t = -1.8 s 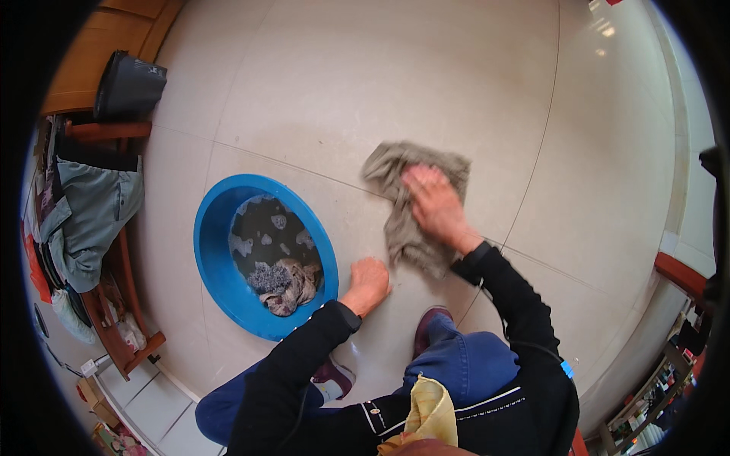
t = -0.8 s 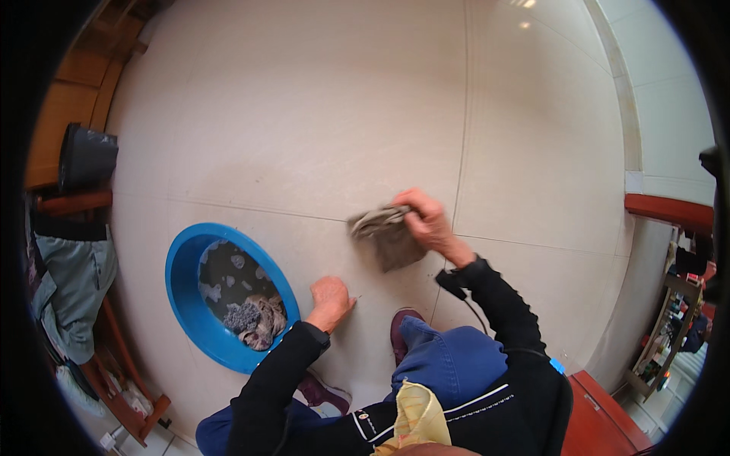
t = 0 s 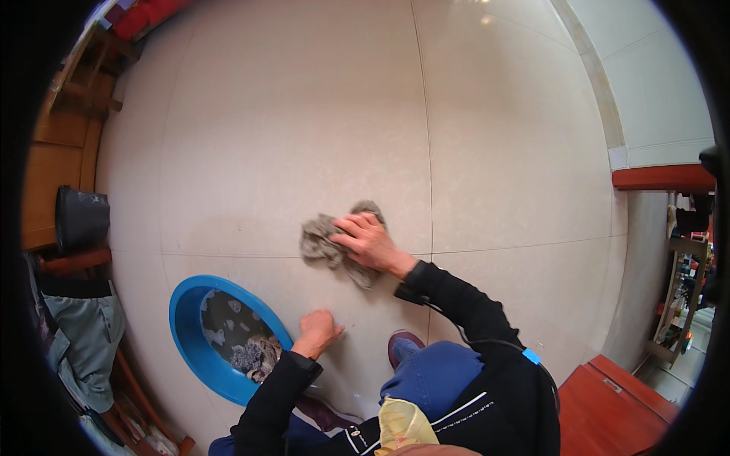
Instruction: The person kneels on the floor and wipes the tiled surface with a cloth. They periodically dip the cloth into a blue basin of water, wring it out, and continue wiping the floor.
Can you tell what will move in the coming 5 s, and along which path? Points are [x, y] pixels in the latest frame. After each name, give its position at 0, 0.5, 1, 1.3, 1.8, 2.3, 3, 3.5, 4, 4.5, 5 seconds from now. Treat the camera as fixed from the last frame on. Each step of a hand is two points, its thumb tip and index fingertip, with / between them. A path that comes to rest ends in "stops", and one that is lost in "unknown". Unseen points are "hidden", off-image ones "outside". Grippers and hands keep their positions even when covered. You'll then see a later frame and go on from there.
gray-brown cleaning cloth: [346, 243] [441, 91] [334, 247] [457, 139] [374, 123] [396, 96] [361, 251] [421, 137] [436, 183] [401, 146] [397, 100]
left hand: [343, 328]/[326, 321] [324, 301]/[306, 289] [322, 300]/[306, 285] [324, 300]/[307, 290] [329, 306]/[313, 295] [328, 307]/[314, 297] [322, 301]/[307, 287] [318, 299]/[301, 286] [317, 297]/[301, 284] [321, 302]/[305, 288] [324, 306]/[309, 294]
right hand: [347, 237]/[334, 225] [427, 92]/[442, 77] [340, 249]/[331, 244] [451, 133]/[458, 116] [375, 117]/[368, 98] [392, 95]/[389, 75] [369, 246]/[359, 235] [417, 139]/[416, 122] [444, 182]/[446, 165] [401, 147]/[396, 128] [392, 103]/[394, 84]

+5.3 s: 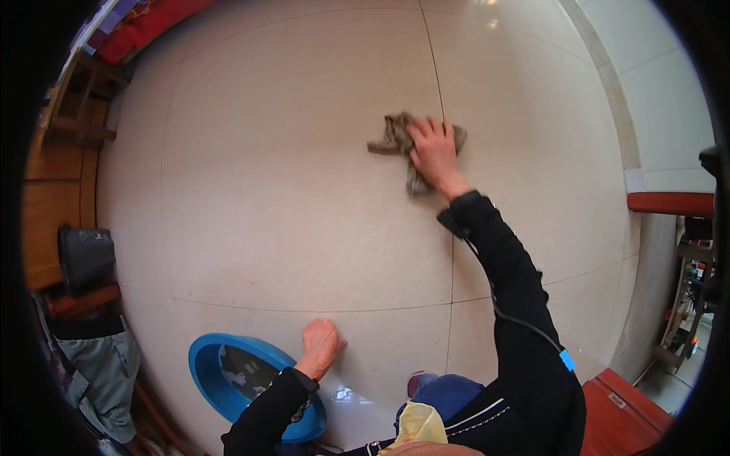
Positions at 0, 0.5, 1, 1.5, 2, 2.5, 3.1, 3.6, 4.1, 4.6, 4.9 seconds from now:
gray-brown cleaning cloth: [415, 147] [409, 128] [380, 130] [381, 158] [369, 273] [404, 254] [407, 192] [442, 231] [401, 319] [486, 283] [498, 203]
left hand: [343, 344]/[327, 333] [341, 343]/[327, 333] [342, 344]/[327, 334] [342, 343]/[327, 333] [338, 339]/[322, 327] [336, 332]/[319, 319] [339, 334]/[321, 321] [335, 329]/[320, 315] [330, 324]/[317, 314] [328, 346]/[324, 337] [301, 368]/[296, 360]
right hand: [409, 139]/[404, 116] [412, 140]/[405, 120] [383, 136]/[374, 118] [379, 148]/[367, 131] [372, 274]/[360, 264] [404, 264]/[395, 253] [404, 197]/[397, 180] [451, 223]/[451, 202] [412, 312]/[407, 296] [479, 294]/[502, 274] [495, 206]/[510, 185]

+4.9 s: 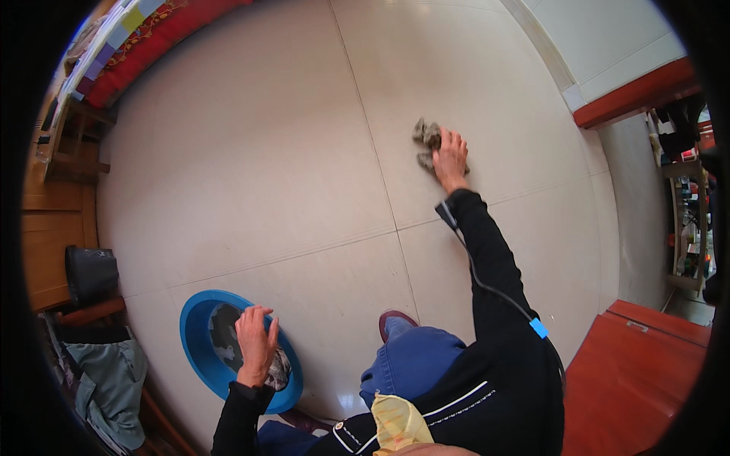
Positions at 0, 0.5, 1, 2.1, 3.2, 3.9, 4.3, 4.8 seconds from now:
gray-brown cleaning cloth: [436, 148] [365, 238] [533, 193] [354, 235] [294, 211] [267, 306] [295, 256] [272, 234]
blue plastic basin: [241, 351] [241, 351] [241, 351] [241, 351] [247, 347] [212, 366] [206, 379] [212, 379]
left hand: [276, 322]/[269, 313] [279, 330]/[275, 320] [210, 368]/[209, 365] [240, 416]/[240, 414] [247, 388]/[252, 382] [234, 415]/[232, 411] [231, 423]/[230, 418] [232, 423]/[233, 419]
right hand: [435, 153]/[441, 129] [367, 236]/[356, 221] [535, 177]/[533, 177] [364, 243]/[351, 229] [293, 211]/[294, 181] [269, 308]/[253, 309] [293, 251]/[289, 232] [262, 235]/[250, 228]

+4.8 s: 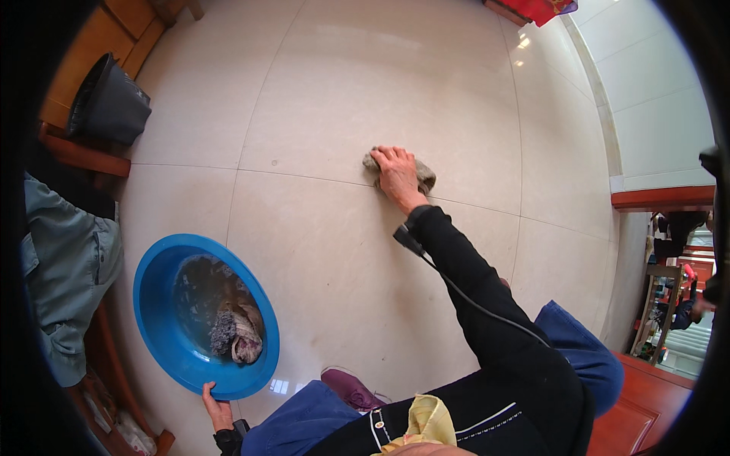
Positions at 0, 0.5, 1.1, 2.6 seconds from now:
gray-brown cleaning cloth: [398, 172] [399, 178] [381, 150] [301, 197]
left hand: [210, 382]/[209, 376] [201, 379]/[205, 373] [281, 337]/[256, 307] [337, 329]/[330, 319]
right hand: [385, 169]/[375, 156] [388, 178]/[377, 167] [370, 151]/[372, 128] [292, 189]/[285, 185]

